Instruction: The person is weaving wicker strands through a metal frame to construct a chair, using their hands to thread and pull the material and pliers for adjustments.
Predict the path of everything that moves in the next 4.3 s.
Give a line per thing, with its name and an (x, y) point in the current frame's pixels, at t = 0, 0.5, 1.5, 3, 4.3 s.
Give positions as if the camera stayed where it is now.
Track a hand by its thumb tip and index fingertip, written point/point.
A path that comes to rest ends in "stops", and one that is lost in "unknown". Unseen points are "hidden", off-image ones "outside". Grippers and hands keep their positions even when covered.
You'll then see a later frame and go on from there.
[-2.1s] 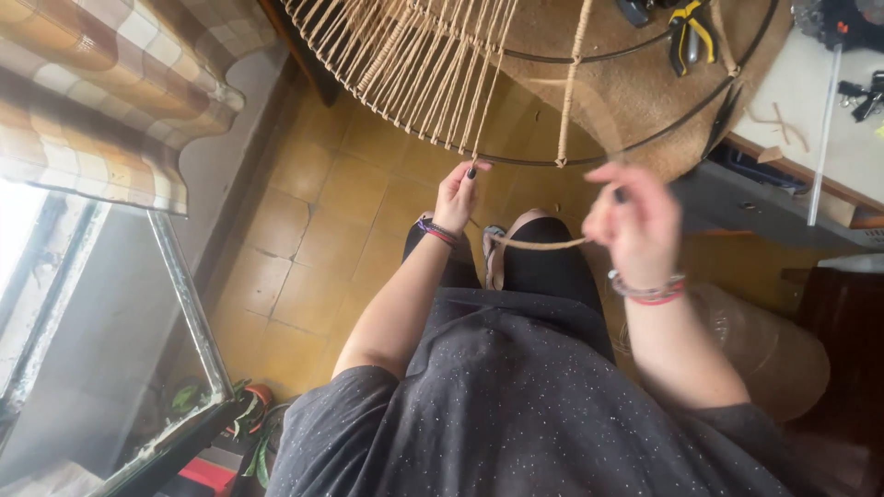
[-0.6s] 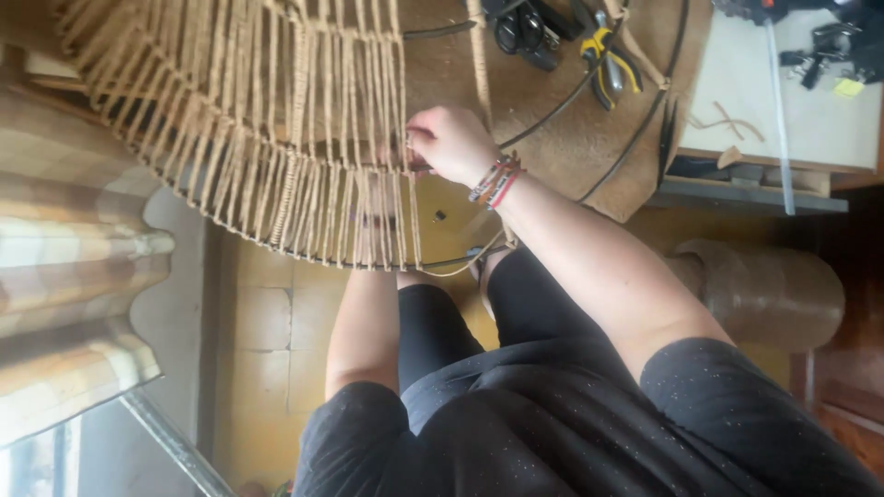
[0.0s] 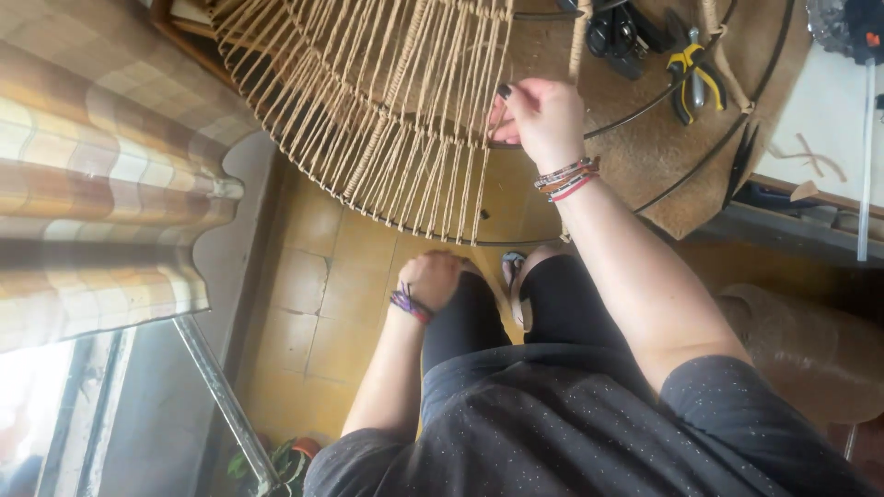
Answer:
tan wicker strand: (486, 269) (540, 156) (554, 254) outside (545, 225)
left hand: (459, 266)/(446, 265) (460, 214)/(499, 192) (512, 222)/(494, 175) outside (474, 150)/(490, 125)
right hand: (508, 88)/(495, 104) (529, 224)/(512, 223) (699, 48)/(655, 56) outside (578, 112)/(565, 104)

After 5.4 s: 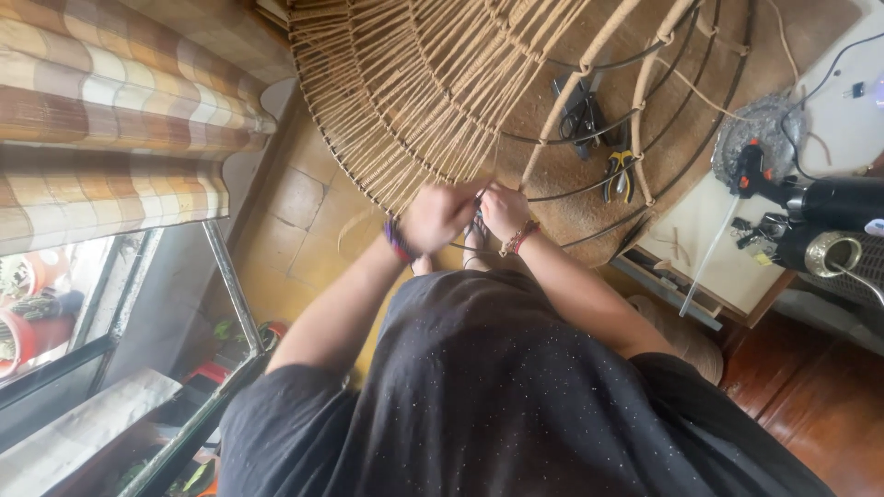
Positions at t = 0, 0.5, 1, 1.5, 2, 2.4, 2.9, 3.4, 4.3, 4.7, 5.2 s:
tan wicker strand: (463, 207) (494, 174) (521, 122) (564, 55) (564, 62) (500, 278) (446, 357) (440, 360) (500, 152) (481, 166) (507, 269)
left hand: (475, 202)/(493, 175) (496, 195)/(491, 161) (531, 169)/(523, 133) (563, 49)/(554, 37) (541, 73)/(537, 81) (465, 221)/(464, 236) (435, 192)/(448, 178) (437, 203)/(455, 195) (509, 135)/(512, 129) (478, 163)/(485, 174) (461, 221)/(476, 226)
right hand: (483, 196)/(480, 196) (547, 176)/(531, 177) (528, 98)/(551, 100) (581, 20)/(588, 24) (598, 84)/(600, 78) (577, 52)/(569, 71) (574, 86)/(569, 84) (511, 143)/(499, 123) (518, 133)/(513, 140) (507, 135)/(501, 131) (507, 129)/(502, 125)

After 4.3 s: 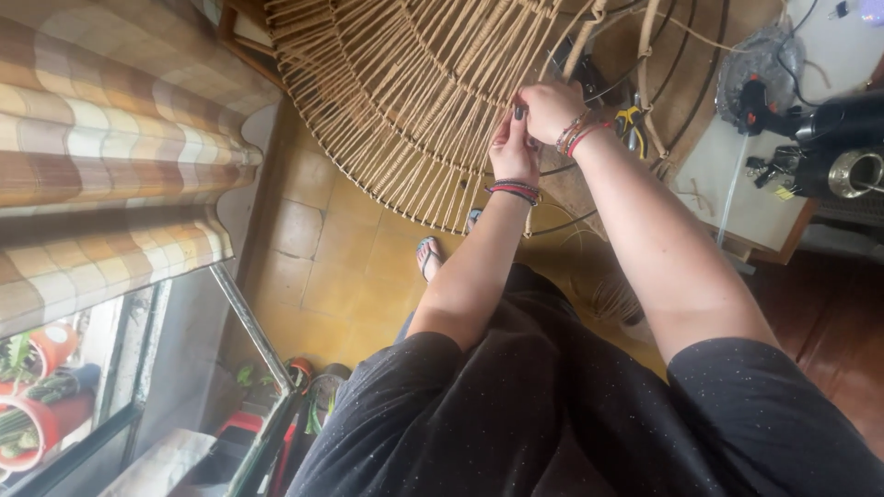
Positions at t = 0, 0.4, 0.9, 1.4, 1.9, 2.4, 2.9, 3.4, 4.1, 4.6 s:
tan wicker strand: (514, 131) (501, 148) (544, 249) (568, 235) (534, 250) (515, 227) (486, 172) (530, 268) (413, 386) (401, 380)
left hand: (521, 112)/(522, 106) (498, 145)/(506, 156) (487, 210)/(503, 212) (482, 189)/(499, 203) (480, 183)/(496, 195) (494, 165)/(493, 167) (500, 172)/(491, 172) (470, 225)/(480, 220) (490, 237)/(500, 234) (524, 236)/(522, 228)
right hand: (529, 109)/(524, 118) (520, 111)/(513, 109) (516, 107)/(510, 104) (519, 106)/(516, 107) (539, 211)/(535, 210) (516, 176)/(502, 170) (495, 147)/(493, 145) (572, 238)/(552, 247) (482, 167)/(480, 165) (483, 168)/(483, 166)

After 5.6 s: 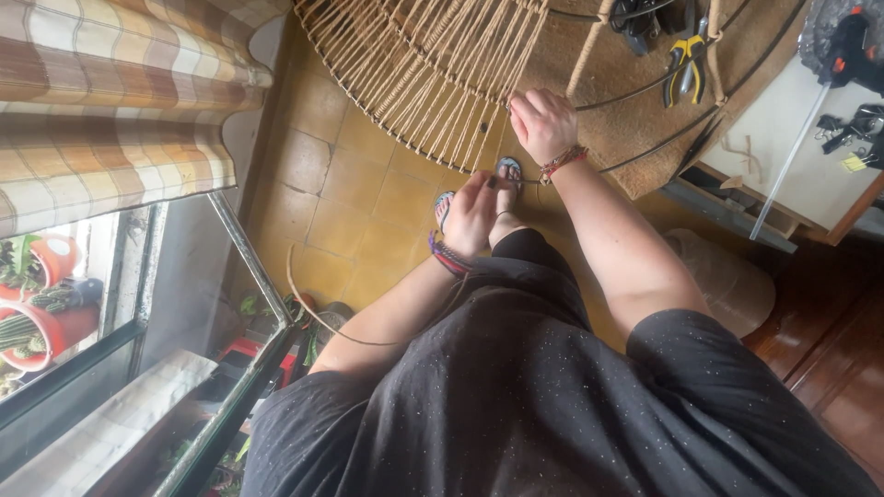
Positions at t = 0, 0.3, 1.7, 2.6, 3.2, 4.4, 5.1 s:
tan wicker strand: (387, 344) (434, 299) (468, 237) (467, 254) (495, 143) (485, 198) (528, 107)
left hand: (491, 182)/(505, 189) (493, 189)/(497, 179) (479, 147)/(472, 147) (489, 174)/(490, 192) (497, 159)/(495, 155) (478, 188)/(483, 201) (539, 140)/(524, 118)
right hand: (514, 104)/(513, 104) (523, 105)/(519, 99) (489, 170)/(487, 171) (508, 178)/(497, 176) (498, 129)/(497, 124) (541, 128)/(519, 123) (551, 64)/(533, 62)

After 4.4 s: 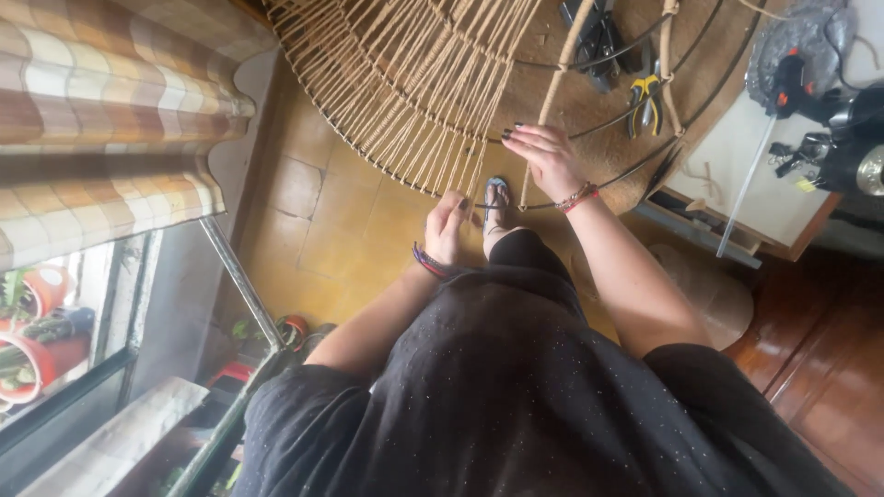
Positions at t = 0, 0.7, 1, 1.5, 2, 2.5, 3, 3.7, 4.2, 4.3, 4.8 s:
tan wicker strand: (472, 214) (511, 129) (504, 112) (523, 38) (518, 37) (514, 44) (532, 63) (536, 23) outside outside outside
left hand: (466, 204)/(470, 217) (523, 159)/(508, 139) (535, 161)/(518, 131) (538, 32)/(529, 41) (511, 44)/(528, 77) (504, 43)/(529, 46) (529, 77)/(543, 81) (543, 83)/(539, 64) (548, 12)/(546, 7) (551, 7)/(550, 4) outside
right hand: (523, 148)/(503, 144) (530, 91)/(513, 88) (508, 92)/(498, 91) (536, 17)/(532, 11) (594, 33)/(590, 33) (594, 30)/(596, 38) (570, 21)/(555, 25) (516, 8)/(506, 1) outside outside (635, 55)/(636, 33)

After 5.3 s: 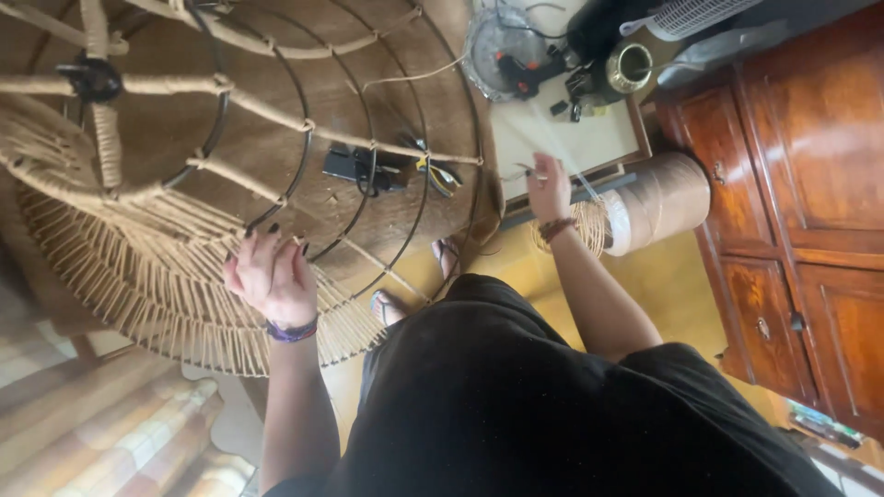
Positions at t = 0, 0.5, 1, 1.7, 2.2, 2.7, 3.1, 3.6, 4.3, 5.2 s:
tan wicker strand: (293, 235) (295, 237) (269, 233) (261, 240) (269, 240) (271, 240) (276, 234) (276, 233) (263, 238) (235, 257)
black binder clip: hidden (555, 113) (450, 176) (327, 296) (323, 271) (311, 270) (311, 264) stops
black-handled scissors: (370, 173) (370, 173) (370, 173) (370, 173) (370, 173) (370, 173) (370, 173) (368, 174) (429, 211) (360, 187)
left hand: (296, 244)/(297, 246) (300, 245)/(300, 245) (286, 234)/(282, 235) (265, 238)/(269, 240) (267, 240)/(272, 242) (271, 239)/(275, 242) (279, 234)/(282, 234) (284, 239)/(281, 234) (251, 239)/(272, 234) (212, 265)/(232, 252)
right hand: (531, 176)/(534, 155) (556, 116)/(556, 113) (468, 181)/(466, 164) (351, 284)/(349, 275) (338, 275)/(345, 253) (328, 269)/(331, 256) (325, 272)/(330, 256) (381, 192)/(384, 169) (454, 221)/(442, 210) (376, 209)/(356, 182)

